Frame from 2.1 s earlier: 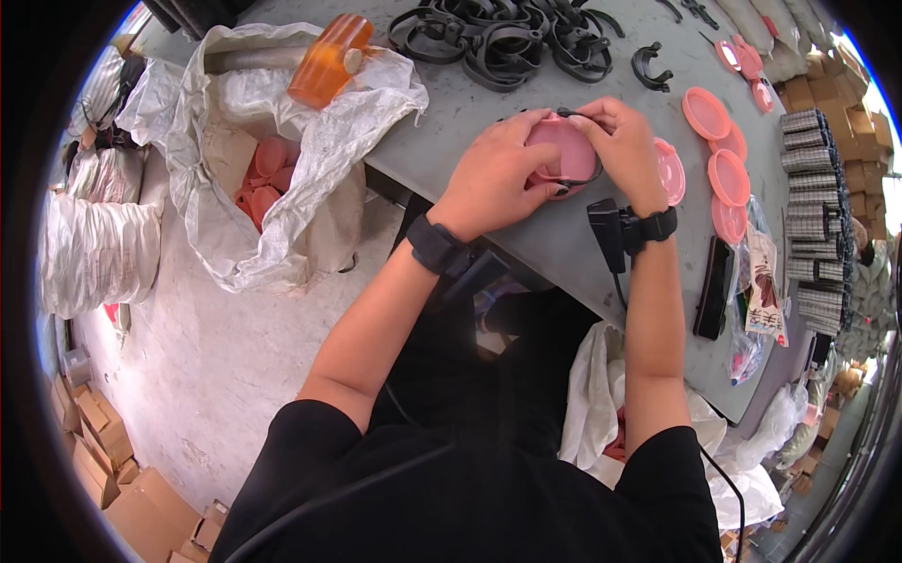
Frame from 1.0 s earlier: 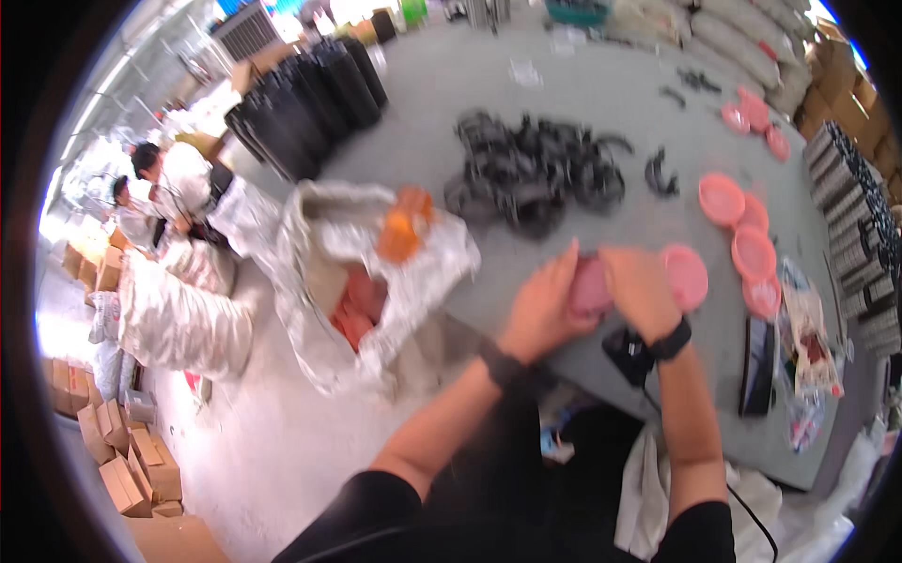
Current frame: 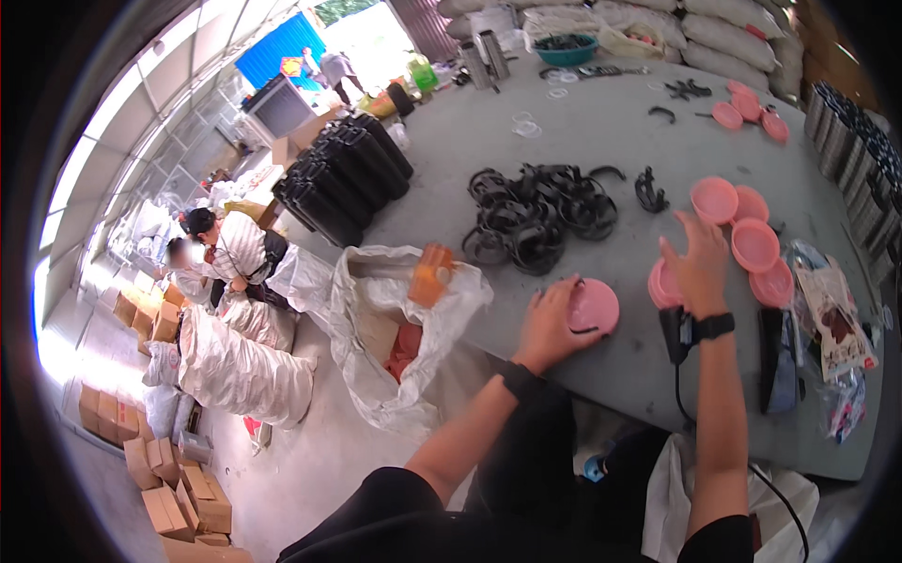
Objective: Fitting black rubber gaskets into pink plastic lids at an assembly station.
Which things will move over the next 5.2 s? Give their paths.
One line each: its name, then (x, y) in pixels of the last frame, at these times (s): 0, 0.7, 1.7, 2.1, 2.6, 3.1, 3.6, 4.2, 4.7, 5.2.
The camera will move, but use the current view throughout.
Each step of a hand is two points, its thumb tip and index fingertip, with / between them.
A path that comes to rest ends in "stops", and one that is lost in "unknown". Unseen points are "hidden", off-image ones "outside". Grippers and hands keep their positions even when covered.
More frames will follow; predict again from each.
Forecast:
pink plastic lid: (591, 308) (392, 338) hidden hidden hidden hidden hidden hidden hidden hidden
pink plastic lid: (667, 284) (674, 280) (649, 296) (643, 286) (636, 283) (642, 290) (642, 296) (639, 293) (651, 307) (652, 305)
black curved rubber strip: (648, 190) (648, 190) (658, 194) (685, 198) (699, 300) (689, 291) (655, 287) (648, 280) (672, 307) (673, 312)
left hand: (596, 337)/(575, 277) (407, 336)/(370, 306) (649, 325)/(648, 287) (648, 316)/(643, 277) (644, 307)/(637, 285) (646, 320)/(635, 301) (649, 325)/(635, 300) (643, 318)/(639, 303) (645, 332)/(647, 318) (644, 330)/(650, 317)
right hand: (667, 237)/(681, 211) (673, 253)/(681, 248) (664, 216)/(678, 200) (703, 193)/(698, 192) (722, 277)/(716, 274) (683, 299)/(692, 284) (654, 325)/(657, 315) (657, 315)/(656, 303) (664, 288)/(668, 277) (672, 275)/(676, 276)

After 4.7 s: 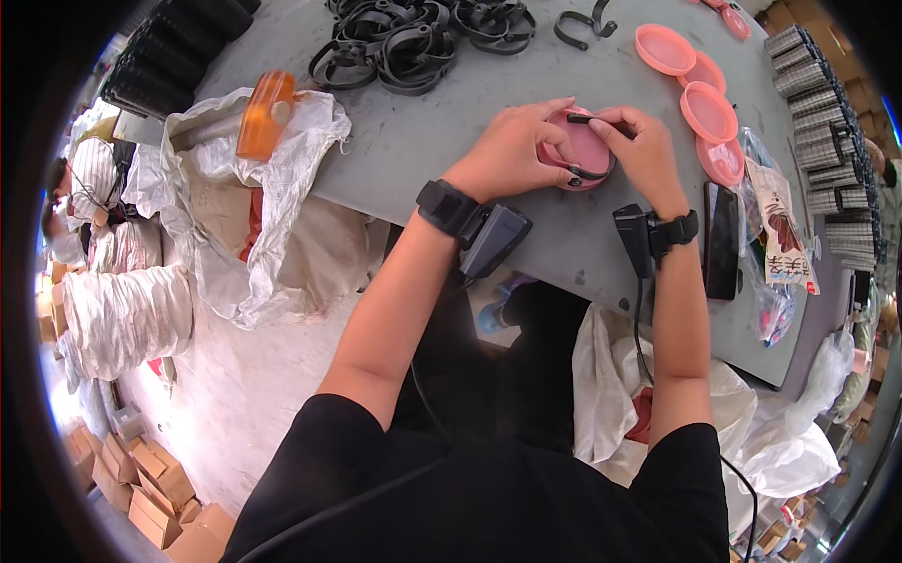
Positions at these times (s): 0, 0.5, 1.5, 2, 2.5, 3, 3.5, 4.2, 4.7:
pink plastic lid: (578, 149) (579, 147) (576, 153) (582, 148) (582, 159) (576, 154) (577, 164) (255, 163) hidden
black curved rubber strip: (610, 155) (609, 161) (604, 174) (605, 125) (620, 130) (594, 150) (560, 172) (234, 202) hidden
left hand: (565, 179)/(567, 162) (562, 177)/(571, 160) (570, 185)/(573, 126) (583, 182)/(590, 111) (580, 191)/(589, 120) (590, 194)/(584, 115) (554, 199)/(573, 126) (270, 203)/(236, 177) unknown
right hand: (593, 128)/(595, 116) (605, 115)/(608, 117) (593, 121)/(594, 120) (599, 131)/(604, 126) (588, 128)/(595, 127) (600, 109)/(594, 111) (597, 110)/(594, 109) (638, 109)/(628, 109) (660, 98)/(642, 92)

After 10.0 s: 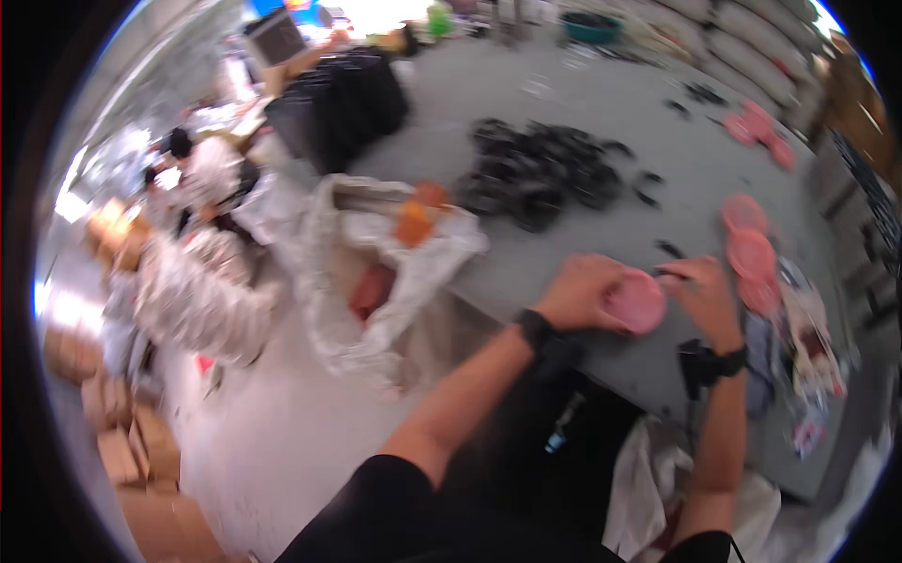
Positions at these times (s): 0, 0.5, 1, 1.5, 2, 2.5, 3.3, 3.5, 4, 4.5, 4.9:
black curved rubber strip: (676, 265) (670, 287) (635, 322) (650, 321) (647, 319) (660, 306) (644, 319) (652, 317) (655, 323) (649, 313) (648, 317)
left hand: (622, 331)/(619, 289) (611, 333)/(629, 296) (617, 330)/(618, 304) (614, 327)/(620, 304) (608, 327)/(604, 313) (611, 324)/(608, 313) (605, 323)/(605, 312) (609, 321)/(610, 310) (609, 325)/(610, 313) (600, 326)/(599, 310) (601, 323)/(596, 312)
right hand: (666, 282)/(664, 270) (638, 322)/(643, 314) (620, 315)/(631, 311) (629, 314)/(642, 302) (647, 295)/(651, 293) (660, 285)/(665, 284) (626, 278)/(647, 281) (630, 276)/(650, 276) (643, 288)/(653, 284) (770, 345)/(771, 347) (815, 378)/(822, 375)

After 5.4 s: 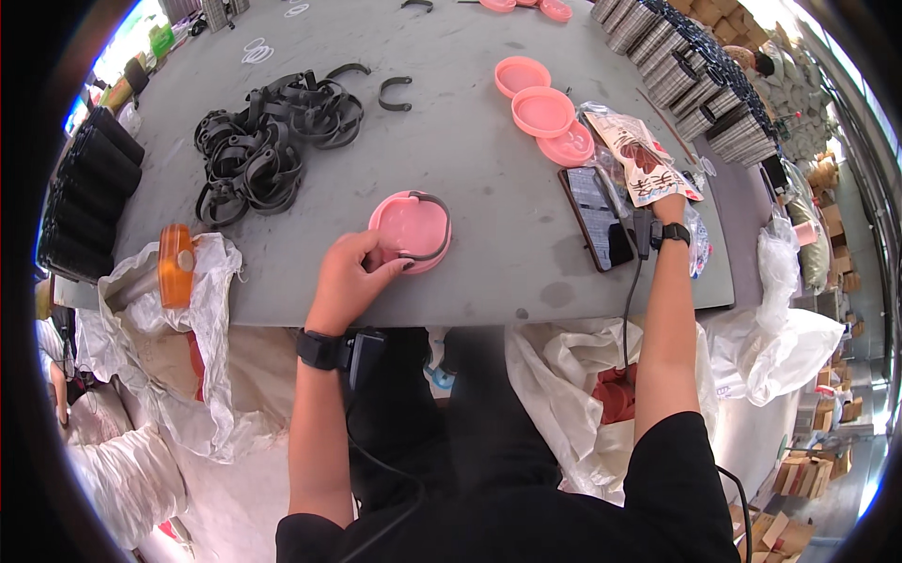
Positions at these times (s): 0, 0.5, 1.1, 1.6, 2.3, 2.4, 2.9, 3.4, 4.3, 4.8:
pink plastic lid: (410, 232) (412, 232) (412, 235) (413, 232) (421, 227) (419, 227) (413, 226) (415, 227) (422, 247) (420, 242)
black curved rubber strip: (447, 231) (448, 231) (449, 232) (450, 225) (453, 224) (452, 225) (439, 227) (413, 217) (390, 229) (385, 226)
left hand: (398, 266)/(388, 257) (403, 267)/(392, 255) (399, 271)/(391, 257) (407, 267)/(395, 257) (442, 251)/(410, 228) (442, 252)/(411, 228) (433, 250)/(406, 236) (422, 241)/(395, 222) (365, 221)/(367, 207) (382, 235)/(385, 210)
right hand: (642, 182)/(648, 166) (677, 221)/(680, 224) outside (536, 284)/(550, 297) (454, 180)/(458, 196) (453, 180)/(456, 194) (451, 192)/(440, 176) (445, 197)/(427, 186) (482, 195)/(476, 186) (503, 192)/(500, 176)

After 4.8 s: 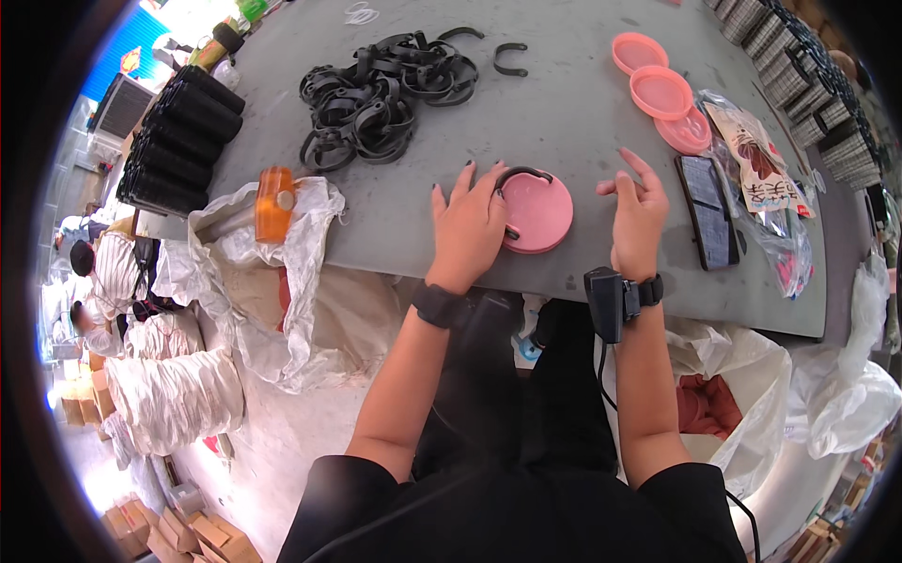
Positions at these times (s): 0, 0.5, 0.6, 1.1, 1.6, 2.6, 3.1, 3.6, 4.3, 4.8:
pink plastic lid: (534, 211) (291, 281) (283, 296) hidden hidden hidden hidden hidden hidden hidden
black curved rubber strip: (500, 190) (256, 289) (260, 297) hidden hidden hidden hidden hidden hidden hidden
pink plastic lid: (661, 93) (661, 93) (661, 93) (661, 93) (667, 96) (508, 201) (530, 201) (500, 185) (517, 184) (519, 181)
black curved rubber strip: hidden hidden hidden hidden hidden (456, 99) (577, 120) (545, 160) stops
left hand: (496, 198)/(502, 173) (266, 295)/(255, 275) (259, 313)/(239, 304) (426, 230)/(431, 205) (490, 219)/(491, 193) (525, 239)/(516, 187) (556, 236)/(538, 186) (503, 227)/(498, 206) (521, 226)/(507, 206) (520, 225)/(513, 205)
right hand: (623, 174)/(621, 157) (643, 176)/(641, 157) (646, 178)/(642, 160) (706, 212)/(699, 214) (660, 110)/(689, 84) (453, 116)/(454, 95) (575, 128)/(593, 128) (536, 205)/(546, 191) (539, 223)/(539, 204) (546, 221)/(540, 203)

